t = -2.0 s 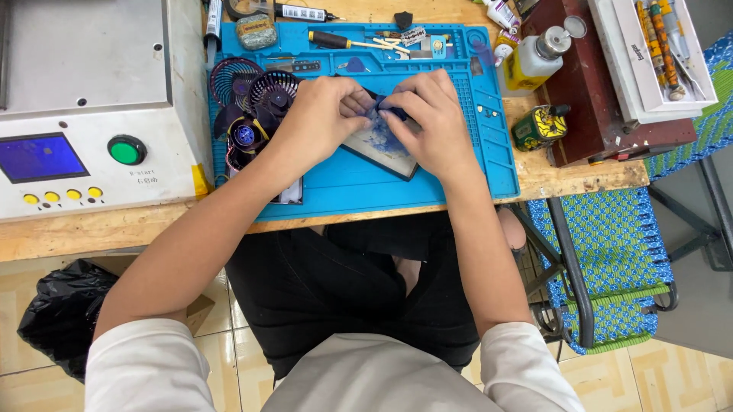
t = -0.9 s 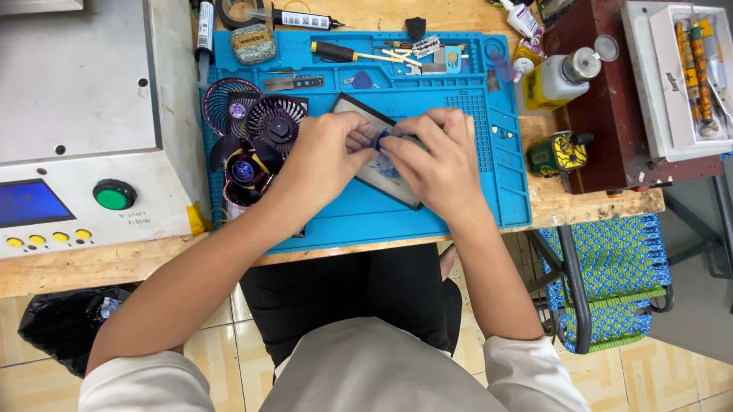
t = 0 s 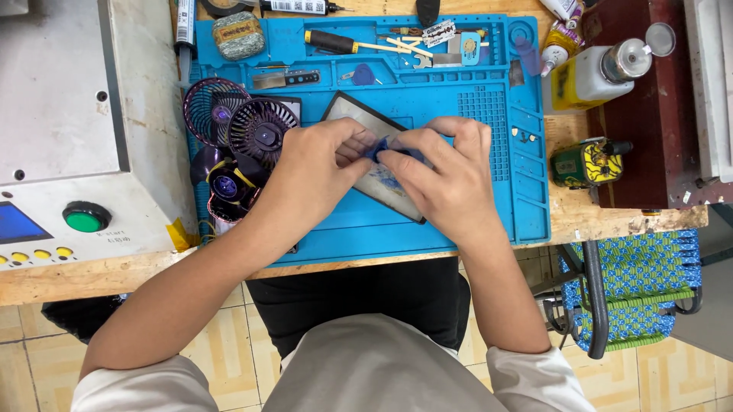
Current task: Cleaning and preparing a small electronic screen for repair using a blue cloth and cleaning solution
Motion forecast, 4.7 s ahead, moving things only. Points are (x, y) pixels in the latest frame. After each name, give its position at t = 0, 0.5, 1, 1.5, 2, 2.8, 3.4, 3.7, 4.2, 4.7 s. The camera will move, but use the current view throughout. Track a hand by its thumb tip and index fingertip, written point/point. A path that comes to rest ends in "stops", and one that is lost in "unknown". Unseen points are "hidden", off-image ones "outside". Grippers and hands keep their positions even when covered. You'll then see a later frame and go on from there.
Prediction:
small dark blue cloth: (384, 149) (384, 150) (426, 144) (400, 156) (402, 153) (404, 158) (393, 151) (392, 152) (394, 157) (383, 154)
left hand: (370, 161)/(375, 144) (373, 158)/(377, 141) (371, 151)/(385, 116) (365, 149)/(379, 126) (367, 148)/(380, 128) (366, 144)/(378, 120) (362, 144)/(373, 124) stops
right hand: (387, 152)/(384, 159) (391, 152)/(387, 155) (419, 136)/(418, 135) (389, 153)/(394, 152) (395, 148)/(401, 148) (389, 152)/(394, 152) (392, 149)/(393, 150) (392, 151)/(393, 152) (392, 153)/(391, 151) (382, 158)/(381, 158)

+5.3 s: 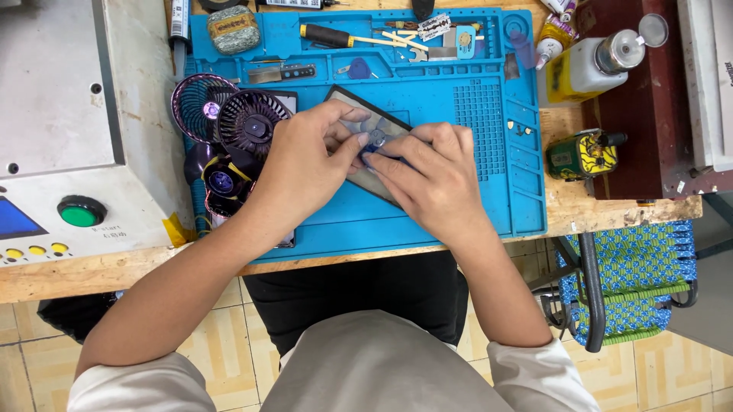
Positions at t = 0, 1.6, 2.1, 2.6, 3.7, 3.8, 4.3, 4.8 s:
translucent blue fan blade: (374, 138) hidden hidden hidden (414, 140) (400, 128) (329, 42) (178, 128)
small dark blue cloth: (372, 154) hidden hidden (448, 129) (461, 129) (493, 120) (426, 145) (430, 153)
right hand: (374, 159)/(371, 161) (404, 158)/(394, 146) (409, 140)/(404, 140) (476, 129)/(479, 107) (459, 125)/(464, 120) (493, 118)/(495, 115) (413, 145)/(421, 137) (421, 146)/(427, 142)

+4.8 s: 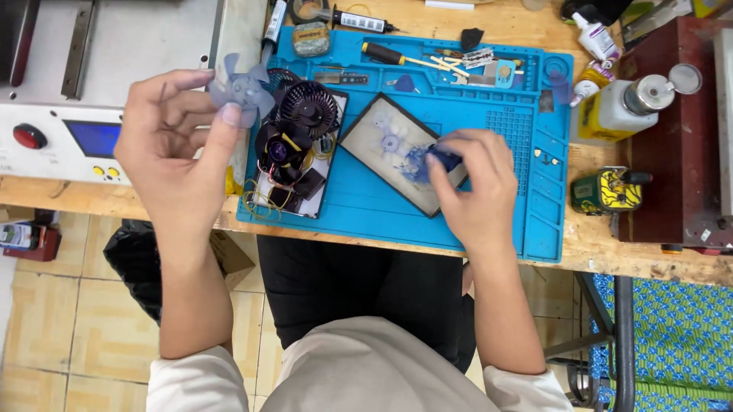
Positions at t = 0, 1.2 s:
translucent blue fan blade: (242, 90) (384, 140)
small dark blue cloth: (442, 158) (491, 144)
left hand: (237, 102)/(203, 78) (370, 150)/(382, 157)
right hand: (435, 150)/(441, 147) (484, 135)/(490, 139)

